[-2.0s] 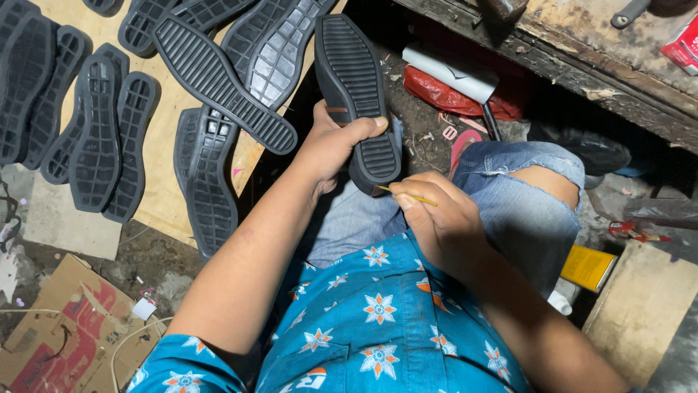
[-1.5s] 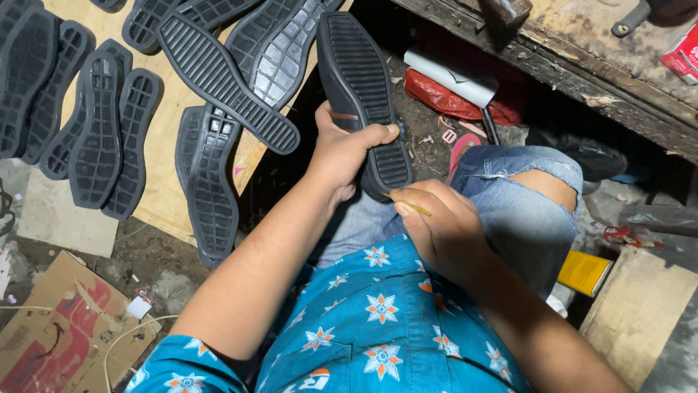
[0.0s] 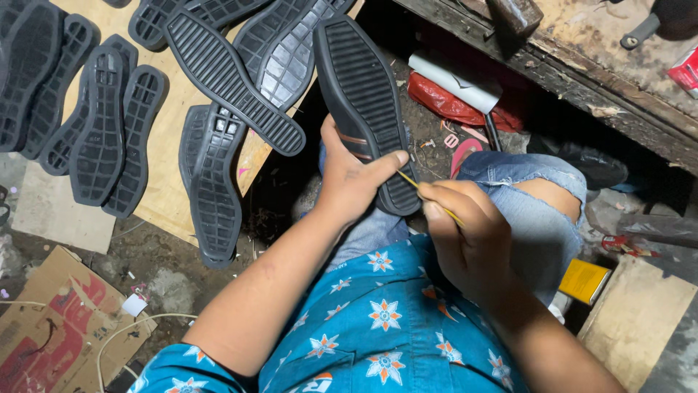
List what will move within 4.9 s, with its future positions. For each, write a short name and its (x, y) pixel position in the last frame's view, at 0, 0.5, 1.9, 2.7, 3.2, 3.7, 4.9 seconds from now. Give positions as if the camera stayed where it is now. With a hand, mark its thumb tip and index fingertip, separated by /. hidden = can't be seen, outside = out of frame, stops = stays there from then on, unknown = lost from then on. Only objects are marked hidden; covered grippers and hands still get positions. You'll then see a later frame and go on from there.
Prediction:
black ribbed rubber sole: (373, 111) (388, 113) (398, 133) (400, 135) (403, 142) (409, 139) (411, 164)
black shoe upper with pink insole: (348, 120) (361, 128) (369, 131) (371, 134) (378, 137) (383, 136) (393, 128)
thin yellow marking stick: (429, 196) (412, 193) (453, 184) (409, 182) (409, 172) (409, 163) hidden
left hand: (401, 154)/(353, 108) (416, 165)/(358, 112) (399, 185)/(351, 110) (396, 187)/(355, 113) (399, 193)/(367, 116) (400, 190)/(372, 116) (398, 184)/(365, 115)
right hand: (430, 206)/(426, 192) (409, 195)/(402, 180) (440, 182)/(436, 161) (408, 184)/(406, 175) (424, 160)/(411, 138) (407, 167)/(390, 133) (443, 159)/(462, 118)

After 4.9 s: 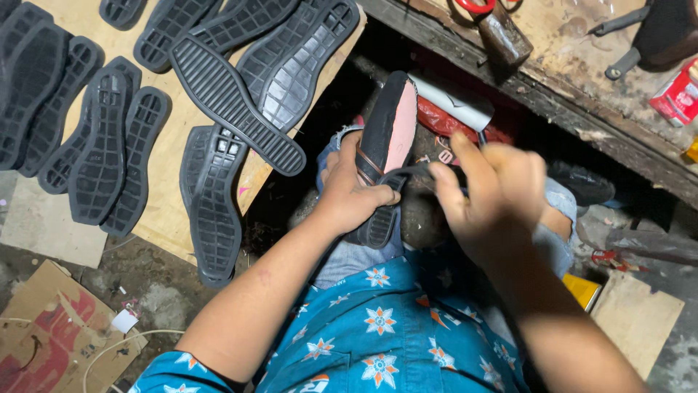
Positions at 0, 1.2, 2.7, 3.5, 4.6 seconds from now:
black ribbed rubber sole: (406, 180) (361, 193) (376, 202) (376, 208) (322, 225)
black shoe upper with pink insole: (388, 144) (322, 152) (358, 168) (359, 173) (326, 191)
thin yellow marking stick: hidden (409, 236) (432, 200) (423, 202) (357, 223)
left hand: (393, 198)/(361, 132) (362, 192)/(345, 136) (406, 201)/(390, 164) (404, 211)/(386, 165) (313, 214)/(296, 177)
right hand: (437, 176)/(455, 139) (375, 226)/(402, 173) (484, 264)/(477, 230) (448, 235)/(449, 225) (375, 267)/(376, 246)

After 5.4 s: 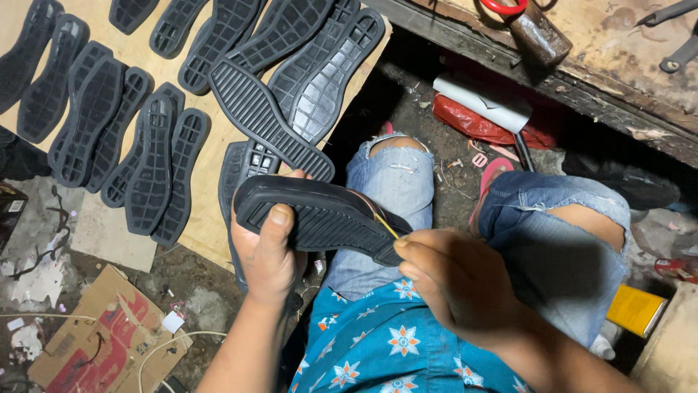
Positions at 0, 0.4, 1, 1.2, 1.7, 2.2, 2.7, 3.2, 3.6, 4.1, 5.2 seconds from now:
black ribbed rubber sole: (325, 227) (324, 227) (322, 221) (325, 216) (366, 151) (371, 148) (376, 148) (377, 146) (378, 140) (383, 145) (433, 152)
black shoe upper with pink insole: (333, 192) (333, 192) (336, 191) (342, 189) (356, 182) (363, 185) (367, 187) (361, 178) (364, 175) (367, 180) (398, 133)
thin yellow marking stick: (393, 231) (368, 222) (386, 238) (404, 241) (404, 194) (378, 188) (402, 186) (428, 184) (392, 171) (412, 188) (459, 171)
left hand: (283, 209)/(283, 184) (281, 210)/(282, 183) (270, 201)/(280, 175) (266, 188)/(275, 168) (327, 92)/(325, 92) (340, 88)/(338, 92) (354, 91)/(336, 91) (352, 91)/(334, 90) (360, 88)/(336, 90) (364, 91)/(334, 93) (443, 137)/(392, 97)
right hand: (401, 268)/(405, 248) (385, 265)/(383, 238) (397, 277)/(396, 256) (411, 262)/(414, 248) (416, 207)/(408, 194) (400, 211)/(395, 199) (404, 194)/(393, 174) (408, 185)/(399, 167) (392, 180)/(384, 163) (415, 191)/(407, 185) (459, 174)/(456, 158)

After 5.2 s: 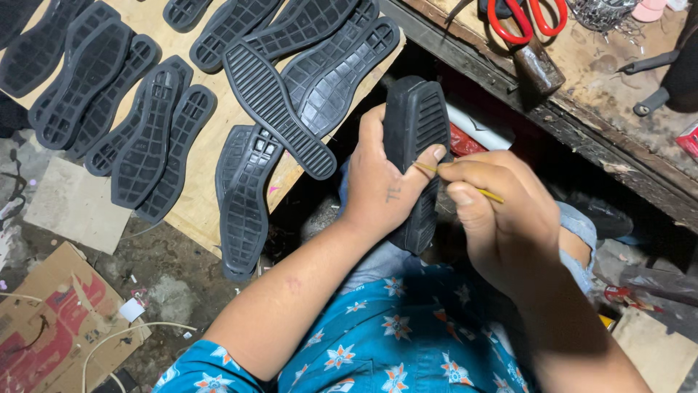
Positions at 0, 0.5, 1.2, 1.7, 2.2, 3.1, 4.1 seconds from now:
black ribbed rubber sole: (430, 164) (437, 155) (424, 181) (446, 182) (456, 160) (460, 162) (456, 176)
black shoe upper with pink insole: (399, 142) (405, 144) (392, 149) (412, 156) (421, 156) (424, 163) (426, 164)
thin yellow marking stick: (458, 181) (452, 178) (475, 185) (494, 191) (471, 201) (468, 174) (528, 197)
left hand: (441, 150)/(398, 107) (448, 159)/(408, 116) (435, 157)/(413, 113) (454, 159)/(440, 129) (463, 167)/(444, 134) (460, 177)/(448, 141) (463, 181)/(447, 143)
right hand: (458, 184)/(457, 169) (445, 175)/(448, 163) (441, 208)/(439, 175) (521, 223)/(515, 200) (467, 202)/(472, 191) (488, 191)/(490, 185) (540, 189)/(525, 198)

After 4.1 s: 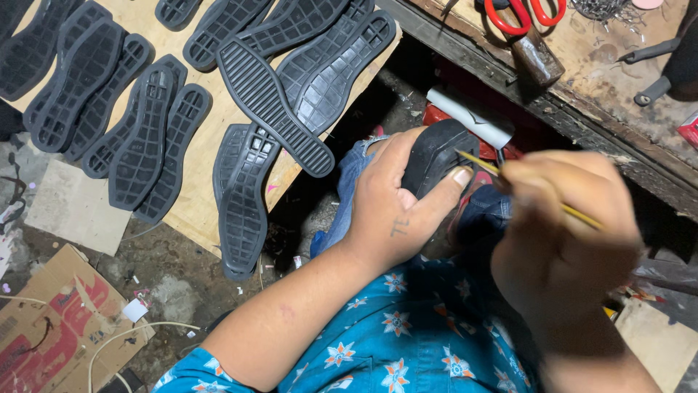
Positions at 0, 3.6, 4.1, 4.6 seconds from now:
black ribbed rubber sole: (454, 169) hidden (426, 231) (360, 224)
black shoe upper with pink insole: (423, 158) hidden (421, 99) (334, 179)
thin yellow marking stick: (526, 188) hidden (522, 168) hidden
left hand: (461, 174)/(444, 136) (436, 241)/(427, 235) (407, 221)/(392, 220) (288, 181)/(297, 159)

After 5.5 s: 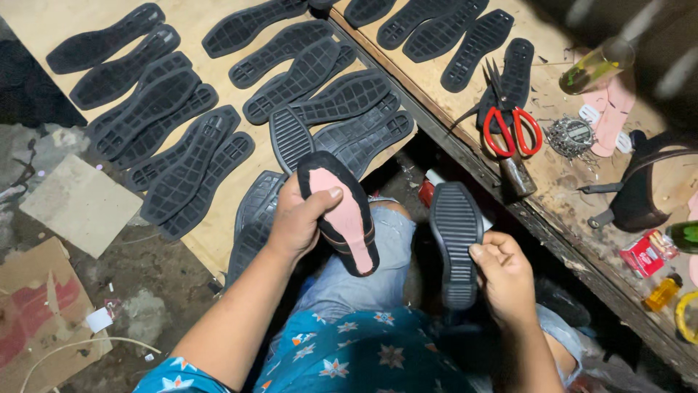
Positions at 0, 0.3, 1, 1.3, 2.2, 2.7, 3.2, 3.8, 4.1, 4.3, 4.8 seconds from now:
black ribbed rubber sole: (457, 245) (418, 245) (373, 236) (372, 237) (353, 207) (363, 195) (413, 168) (411, 167) (394, 174) (385, 179) (381, 204)
black shoe upper with pink insole: (341, 215) (362, 219) (343, 231) (340, 213) (340, 229) (336, 190) (377, 169) (381, 175) (363, 174) (361, 192) (412, 200)
thin yellow marking stick: hidden hidden (422, 249) (422, 249) (398, 270) (418, 278) hidden hidden hidden hidden hidden
left hand: (333, 191)/(334, 176) (335, 181)/(360, 175) (326, 185)/(362, 178) (374, 218)/(368, 186) (346, 173)/(338, 159) (376, 191)/(340, 163) (435, 190)/(399, 158) (434, 192)/(400, 162) (412, 192)/(400, 162) (404, 202)/(398, 169) (407, 244)/(404, 197)
right hand: (469, 248)/(471, 243) (428, 243)/(428, 232) (392, 242)/(392, 236) (392, 243)/(391, 236) (365, 282)/(382, 245) (376, 281)/(405, 235) (405, 262)/(466, 217) (434, 264)/(462, 223) (413, 287)/(452, 225) (416, 281)/(429, 223) (439, 300)/(451, 254)

